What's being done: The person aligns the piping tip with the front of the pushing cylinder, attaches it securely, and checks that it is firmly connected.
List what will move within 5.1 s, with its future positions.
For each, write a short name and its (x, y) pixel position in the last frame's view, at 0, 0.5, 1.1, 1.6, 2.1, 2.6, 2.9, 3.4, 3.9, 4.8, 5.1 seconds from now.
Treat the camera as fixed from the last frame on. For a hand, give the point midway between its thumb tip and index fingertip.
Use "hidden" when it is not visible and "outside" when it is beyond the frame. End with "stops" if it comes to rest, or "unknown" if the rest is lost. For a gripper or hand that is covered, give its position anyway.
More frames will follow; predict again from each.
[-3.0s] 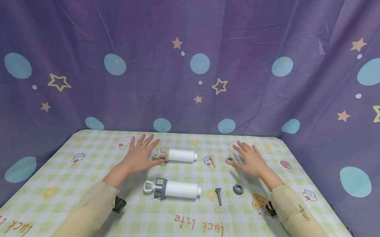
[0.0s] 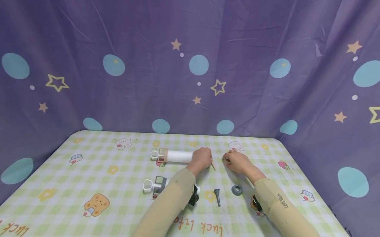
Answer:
thin beige piping tip: (213, 165) (212, 165) (210, 159) (210, 153) (211, 148) (212, 145) (214, 147) (216, 147) (217, 150) (213, 151) (213, 151)
beige coupler ring: (227, 160) (226, 160) (224, 157) (221, 157) (217, 152) (214, 149) (215, 148) (216, 147) (215, 148) (210, 149) (209, 150)
left hand: (207, 160) (205, 160) (203, 154) (202, 147) (204, 144) (206, 142) (208, 145) (210, 148) (201, 147) (182, 156) (182, 156)
right hand: (221, 161) (221, 161) (217, 158) (214, 157) (211, 151) (210, 149) (210, 148) (210, 147) (210, 147) (205, 149) (204, 149)

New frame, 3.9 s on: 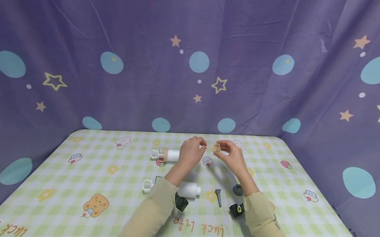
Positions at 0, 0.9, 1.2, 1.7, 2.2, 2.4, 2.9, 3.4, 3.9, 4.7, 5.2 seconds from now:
white piping cylinder with beige collar: (174, 155) (174, 156) (174, 155) (173, 150) (172, 144) (172, 144) (176, 145) (177, 146) (177, 146) (177, 146) (176, 149)
thin beige piping tip: (218, 149) (213, 151) (214, 151) (212, 150) (211, 149) (210, 149) (211, 147) (210, 148) stops
beige coupler ring: (216, 147) (210, 149) (210, 150) (208, 148) (207, 147) (206, 147) (206, 145) (206, 147) (205, 147) (204, 148) (203, 150)
left hand: (202, 147) (182, 156) (182, 156) (181, 149) (181, 143) (182, 143) (187, 145) (188, 147) stops
right hand: (211, 147) (205, 148) (205, 148) (203, 147) (202, 147) (202, 147) (201, 146) (200, 147) (199, 147) (198, 149) (197, 150)

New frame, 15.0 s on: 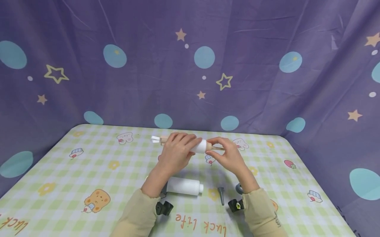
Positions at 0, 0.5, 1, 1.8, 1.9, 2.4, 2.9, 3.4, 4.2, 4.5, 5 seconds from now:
white piping cylinder with beige collar: (180, 144) (182, 144) (181, 144) (182, 147) (182, 147) (181, 148) (180, 151) stops
thin beige piping tip: (217, 148) (217, 147) (216, 147) (212, 151) (212, 151) (209, 151) hidden hidden (210, 154) stops
beige coupler ring: (209, 146) (209, 146) (208, 146) (206, 149) (205, 149) (203, 149) (202, 151) stops
left hand: (193, 146) (193, 146) (193, 146) (192, 148) (192, 148) (191, 149) (189, 151) (190, 151) (192, 147) (198, 151) (211, 168)
right hand: (203, 148) (202, 147) (202, 148) (200, 149) (199, 149) (197, 149) (197, 152) (197, 152) (201, 149) (209, 149) (220, 163)

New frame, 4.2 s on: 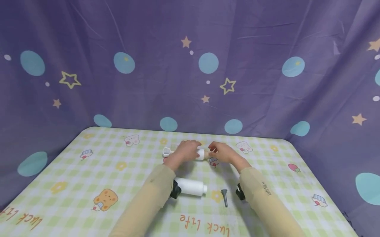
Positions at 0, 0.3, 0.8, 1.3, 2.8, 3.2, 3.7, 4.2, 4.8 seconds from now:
thin gray piping tip: (225, 197) (225, 197) (225, 197) (225, 197) (225, 198) (223, 191) (213, 174) (207, 162) (204, 151)
gray coupler ring: (244, 191) (244, 191) (244, 191) (244, 191) (243, 190) (239, 185) (230, 175) (217, 168) (213, 158)
left hand: (197, 150) (202, 153) (215, 170) (221, 187) (221, 192) (218, 184) (208, 168) (199, 159) (195, 149)
right hand: (205, 151) (212, 152) (224, 165) (231, 181) (235, 192) (232, 186) (223, 175) (212, 168) (207, 159)

